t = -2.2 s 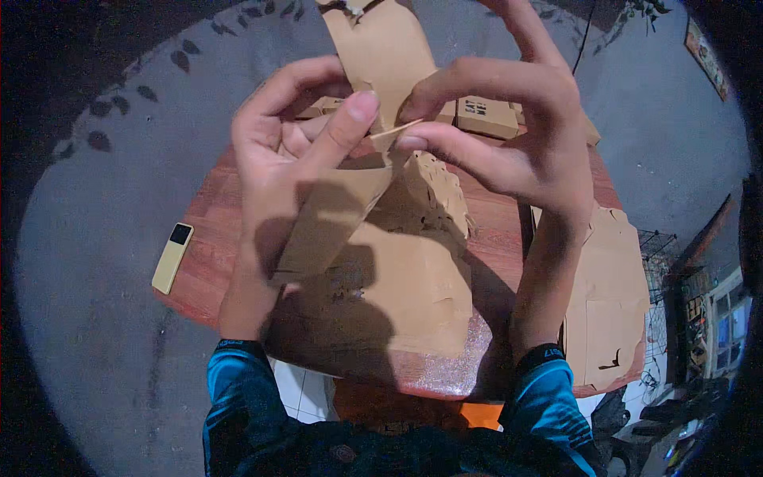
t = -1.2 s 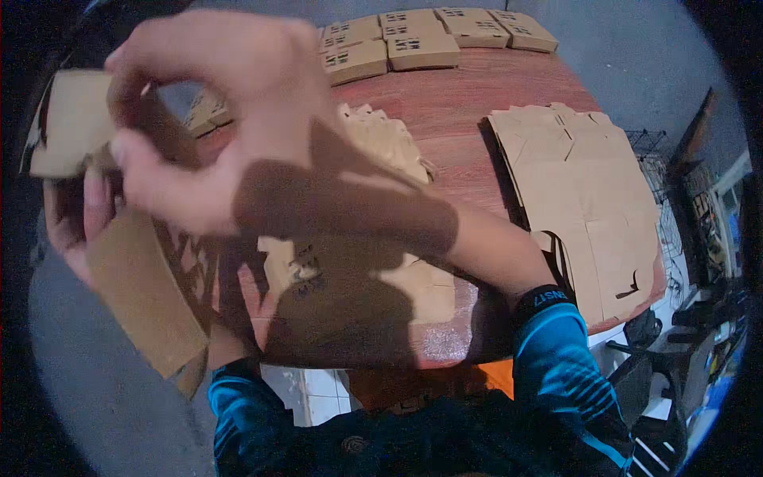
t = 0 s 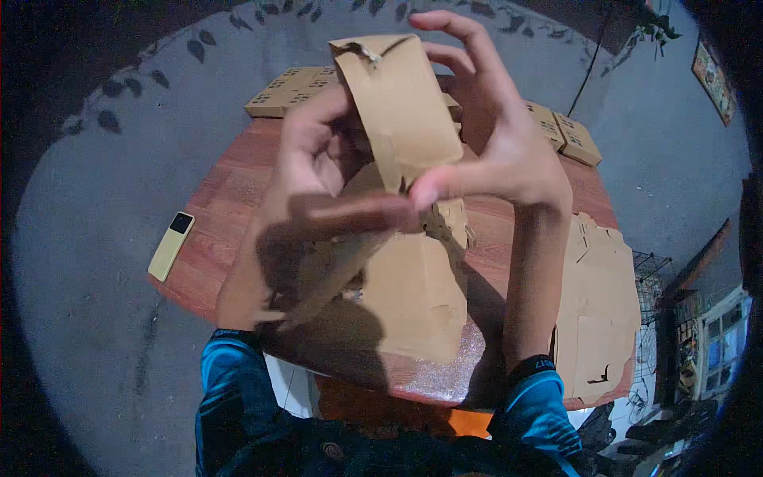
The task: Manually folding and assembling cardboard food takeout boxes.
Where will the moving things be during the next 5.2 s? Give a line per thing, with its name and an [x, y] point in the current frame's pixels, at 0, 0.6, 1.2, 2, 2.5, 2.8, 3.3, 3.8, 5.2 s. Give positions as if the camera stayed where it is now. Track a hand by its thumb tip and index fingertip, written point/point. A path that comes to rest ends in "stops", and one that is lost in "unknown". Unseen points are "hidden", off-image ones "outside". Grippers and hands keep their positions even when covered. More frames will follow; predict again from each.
brown cardboard takeout box: [387, 149] [408, 113] [427, 64] [358, 35] [358, 34] [346, 33] [354, 32] [385, 69] [355, 12]
left hand: [416, 187]/[405, 78] [403, 218]/[430, 205] [379, 151]/[416, 123] [348, 89]/[362, 78] [357, 93]/[357, 89] [352, 93]/[352, 93] [362, 100]/[357, 71] [404, 148]/[373, 88] [264, 108]/[253, 85]
right hand: [403, 203]/[409, 19] [507, 58]/[486, 41] [538, 59]/[544, 51] [397, 99]/[405, 90] [394, 95]/[406, 81] [391, 86]/[411, 79] [376, 101]/[409, 50] [369, 126]/[423, 18] unknown

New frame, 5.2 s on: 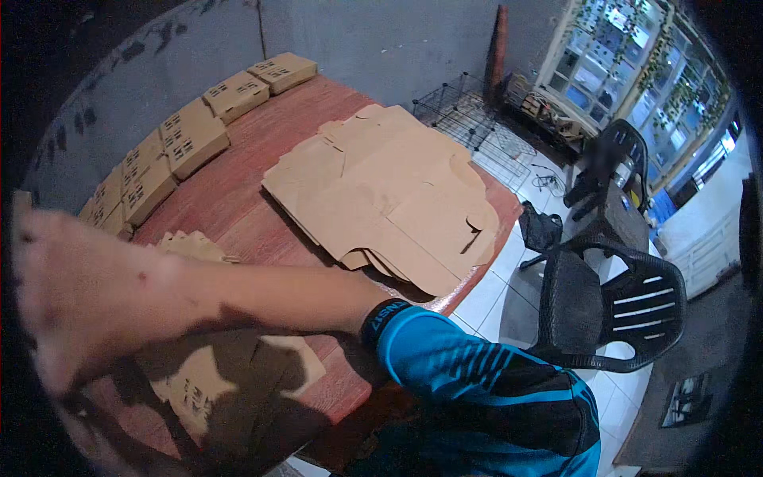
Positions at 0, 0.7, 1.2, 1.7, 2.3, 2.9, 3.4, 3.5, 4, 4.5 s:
brown cardboard takeout box: hidden hidden hidden [42, 324] hidden [96, 278] [97, 264] [99, 270] [102, 263] [81, 283]

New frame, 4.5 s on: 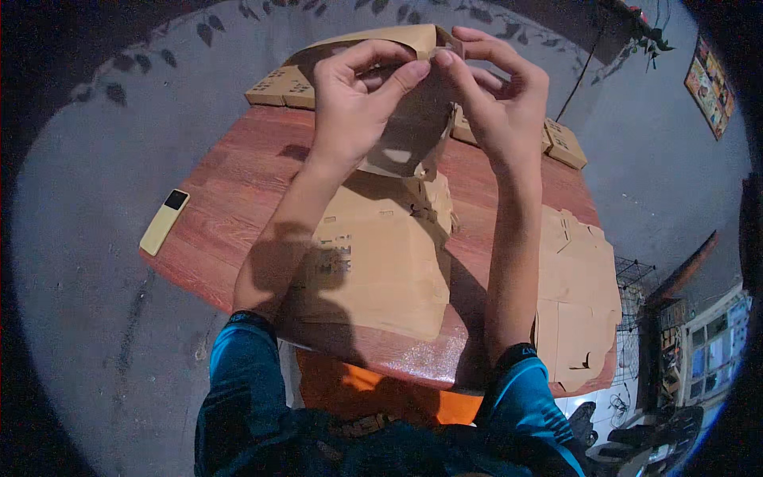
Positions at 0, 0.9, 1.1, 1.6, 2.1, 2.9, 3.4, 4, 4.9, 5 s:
brown cardboard takeout box: [399, 105] [396, 104] [401, 106] [404, 103] [382, 107] [384, 104] [409, 108] [405, 113] [411, 49] [417, 50]
left hand: [421, 68]/[417, 57] [422, 64]/[421, 50] [420, 65]/[420, 49] [422, 74]/[421, 61] [413, 64]/[405, 49] [418, 68]/[405, 50] [429, 82]/[433, 68] [420, 74]/[418, 54] [386, 125]/[401, 96] [381, 115]/[411, 84]
right hand: [444, 56]/[450, 48] [444, 56]/[453, 45] [450, 54]/[469, 41] [445, 77]/[451, 65] [449, 70]/[453, 51] [447, 90]/[445, 61] [437, 110]/[457, 60] [425, 106]/[467, 55] [445, 89]/[465, 55] [473, 64]/[480, 54]

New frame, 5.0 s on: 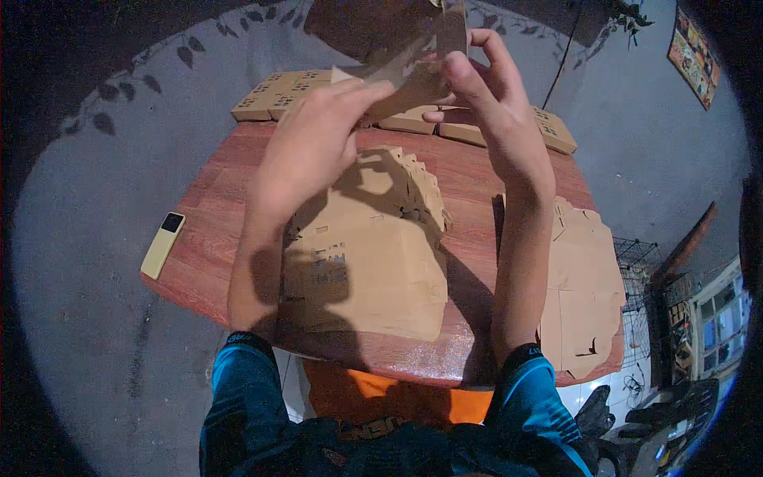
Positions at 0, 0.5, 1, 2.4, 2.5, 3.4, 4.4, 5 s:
brown cardboard takeout box: [387, 54] [404, 29] [336, 60] [322, 51] [316, 54] [319, 60] [315, 75] [313, 75]
left hand: [360, 122]/[387, 88] [384, 93]/[381, 66] [414, 96]/[407, 72] [401, 77]/[394, 75] [398, 75]/[391, 77] [394, 77]/[392, 75] [383, 75]/[375, 52] [389, 89]/[367, 60]
right hand: [441, 62]/[451, 50] [477, 36]/[433, 30] [463, 39]/[447, 62] [417, 60]/[422, 68] [415, 59]/[418, 69] [413, 59]/[425, 70] [414, 73]/[421, 75] [403, 84]/[417, 79]

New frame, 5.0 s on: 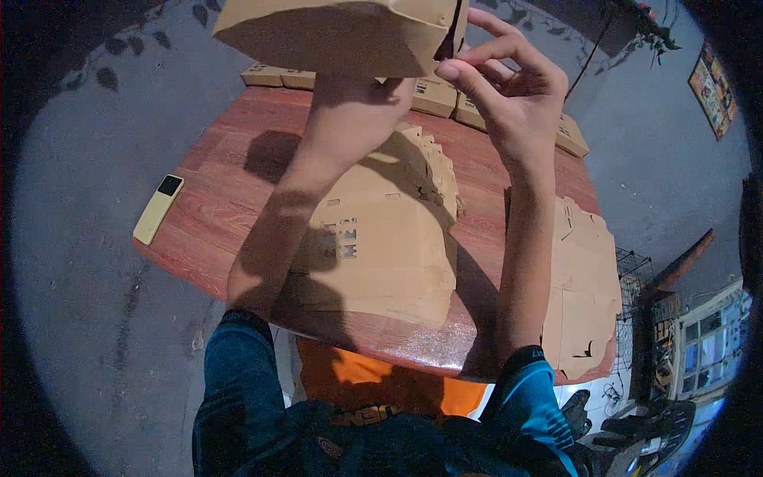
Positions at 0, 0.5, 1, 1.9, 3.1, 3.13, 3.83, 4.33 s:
brown cardboard takeout box: [352, 36] [361, 24] [387, 28] [433, 28] [438, 8] [439, 8] [457, 36] [453, 58]
left hand: [432, 63]/[409, 30] [411, 59]/[400, 28] [423, 83]/[430, 66] [377, 41]/outside [381, 24]/outside [381, 24]/outside [383, 20]/outside [374, 21]/outside
right hand: [449, 59]/[463, 57] [423, 68]/[452, 34] [445, 69]/[467, 25] [529, 44]/[529, 14] [507, 69]/[557, 9] [506, 69]/[558, 10] [527, 73]/[567, 16] [534, 72]/[555, 25]

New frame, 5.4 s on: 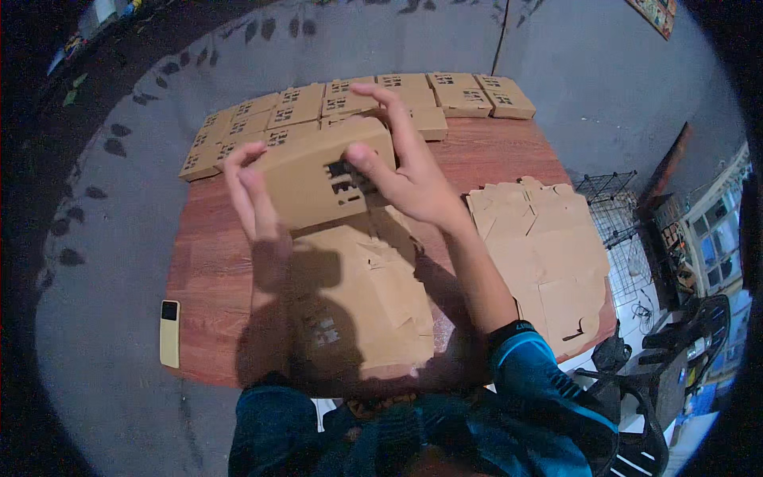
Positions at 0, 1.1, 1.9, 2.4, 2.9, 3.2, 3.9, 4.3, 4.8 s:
brown cardboard takeout box: [324, 173] [410, 74] [488, 133] [481, 126] [474, 122] stops
left hand: [240, 169]/[259, 148] [366, 193]/[372, 178] [366, 190]/[375, 187] [363, 188]/[374, 185] [364, 187]/[374, 185] [364, 186]/[375, 184] [357, 182]/[370, 182] [364, 181]/[375, 177] [295, 156]/[312, 145]
right hand: [345, 157]/[360, 91] [446, 100]/[465, 82] [501, 119]/[526, 117] [471, 140]/[480, 129] [464, 147]/[469, 123] [464, 145]/[469, 120] [513, 194]/[515, 165] [405, 363]/[387, 319] [413, 353]/[390, 319]

